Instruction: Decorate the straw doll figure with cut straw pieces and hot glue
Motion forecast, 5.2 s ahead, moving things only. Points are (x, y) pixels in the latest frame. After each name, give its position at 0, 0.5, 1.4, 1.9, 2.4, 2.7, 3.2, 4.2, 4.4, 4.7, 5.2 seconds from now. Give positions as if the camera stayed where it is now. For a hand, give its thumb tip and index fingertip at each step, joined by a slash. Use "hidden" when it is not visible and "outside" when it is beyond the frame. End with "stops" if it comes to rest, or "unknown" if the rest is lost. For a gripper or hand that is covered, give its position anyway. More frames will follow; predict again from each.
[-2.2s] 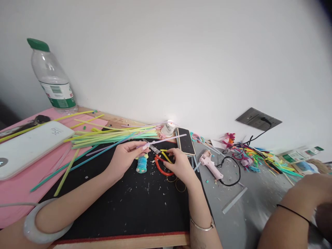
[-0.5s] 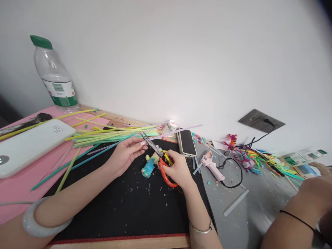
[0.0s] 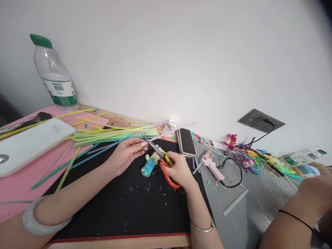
red and yellow scissors: (163, 158) (169, 151) (154, 149) (164, 160) (181, 163) stops
long lilac pipe cleaner: (171, 131) (162, 141) stops
short folded lilac pipe cleaner piece: hidden (147, 144) (150, 147) (149, 145) (164, 154) (167, 160) (173, 161) (172, 160) (171, 160) (170, 159) (168, 159)
left hand: (146, 144)/(145, 142) (147, 144)/(147, 142) (146, 150)/(150, 146) (145, 146)/(148, 144) (151, 155)/(157, 150) (152, 157)/(158, 150) (151, 156)/(152, 155) stops
right hand: (164, 164)/(172, 165) (169, 155)/(175, 161) (151, 156)/(154, 155) (169, 164)/(169, 158) (155, 154)/(155, 148) (157, 154)/(153, 155) (159, 154)/(159, 154) (159, 155)/(159, 155) (158, 156)/(158, 154) (156, 158)/(156, 153) (158, 157)/(155, 157)

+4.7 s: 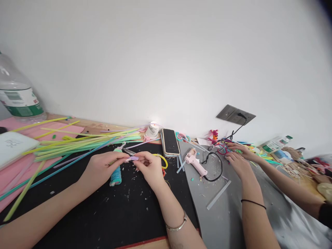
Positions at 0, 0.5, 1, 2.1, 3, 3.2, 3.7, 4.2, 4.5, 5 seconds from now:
long lilac pipe cleaner: (141, 144) (141, 144) (141, 144) (141, 144) (141, 144) (141, 144) (137, 144) (146, 130) (148, 150) (142, 166)
short folded lilac pipe cleaner piece: (133, 158) (130, 159) (131, 156) (129, 159) (127, 159) (127, 176) stops
left hand: (126, 158)/(129, 159) (126, 160)/(130, 159) (126, 157)/(130, 152) (124, 159)/(130, 147) (127, 161)/(132, 157) (130, 164)/(134, 157) (114, 150)/(123, 146) (109, 149)/(118, 147) (110, 151)/(117, 154) (122, 147)/(124, 153)
right hand: (133, 162)/(133, 156) (135, 160)/(132, 160) (137, 158)/(135, 158) (142, 151)/(137, 147) (149, 151)/(149, 147) (150, 151)/(147, 146) (145, 146)/(137, 144) (147, 133)/(144, 131) (147, 141)/(147, 138) (135, 158)/(132, 157)

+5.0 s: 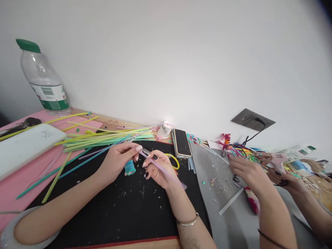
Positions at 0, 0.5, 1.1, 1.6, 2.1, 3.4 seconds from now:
long lilac pipe cleaner: (161, 167) (162, 157) (165, 153) (157, 151) (154, 152) (166, 154)
left hand: (142, 147)/(143, 152) (142, 148)/(140, 156) (148, 167)/(140, 175) (149, 171)/(142, 179) (149, 177)/(139, 185) (146, 165)/(145, 171)
right hand: (155, 158)/(151, 156) (152, 154)/(148, 156) (157, 153)/(159, 165) (151, 157)/(154, 168) (146, 163)/(150, 172) (152, 154)/(153, 166)

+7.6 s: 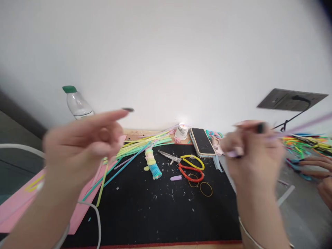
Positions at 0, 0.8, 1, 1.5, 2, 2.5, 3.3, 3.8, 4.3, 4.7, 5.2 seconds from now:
long lilac pipe cleaner: hidden (217, 143) (203, 149) (192, 154) (201, 155) (206, 157) (187, 159) (182, 159) (182, 157) (175, 162) (185, 157)

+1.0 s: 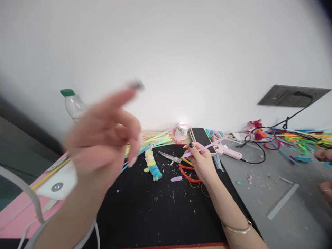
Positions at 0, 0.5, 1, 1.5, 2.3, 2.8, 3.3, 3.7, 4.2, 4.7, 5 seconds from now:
long lilac pipe cleaner: (202, 149) (190, 154) (200, 154) (205, 157) (186, 159) (181, 159) (181, 157) (173, 163) (183, 157) stops
right hand: (190, 144)/(186, 148) (179, 152)/(177, 155) (187, 149)/(187, 149) (191, 147)/(191, 148) (175, 156)/(175, 159) (172, 158)/(171, 159) (176, 158)/(181, 167) (168, 168)/(175, 177) (178, 155)/(179, 166) (174, 159)/(177, 160) (174, 160)/(175, 159)

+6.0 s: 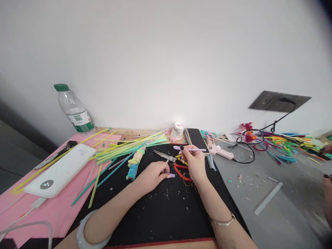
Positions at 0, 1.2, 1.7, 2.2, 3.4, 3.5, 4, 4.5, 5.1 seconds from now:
long lilac pipe cleaner: (189, 149) (178, 155) (177, 155) (177, 154) (174, 155) (174, 155) (174, 157) (172, 148) (171, 147)
short folded lilac pipe cleaner piece: (171, 176) (166, 160) (166, 160) (167, 159) (165, 159) (165, 159) (169, 167) (167, 161) (168, 158)
pink hot glue gun: (218, 150) (218, 150) (218, 150) (218, 150) (218, 150) (218, 150) (218, 150) (216, 148) (208, 149)
left hand: (172, 174)/(169, 176) (168, 159)/(168, 155) (168, 160)/(169, 157) (167, 159)/(168, 157) (166, 158)/(164, 155) (167, 158)/(164, 155) (171, 166)/(168, 164) (168, 160)/(165, 159) (165, 157)/(164, 154)
right hand: (182, 147)/(182, 150) (171, 155)/(173, 155) (171, 155)/(171, 155) (172, 153)/(172, 155) (176, 151)/(173, 153) (177, 150)/(173, 153) (182, 147)/(178, 150) (223, 157)/(221, 146) unknown

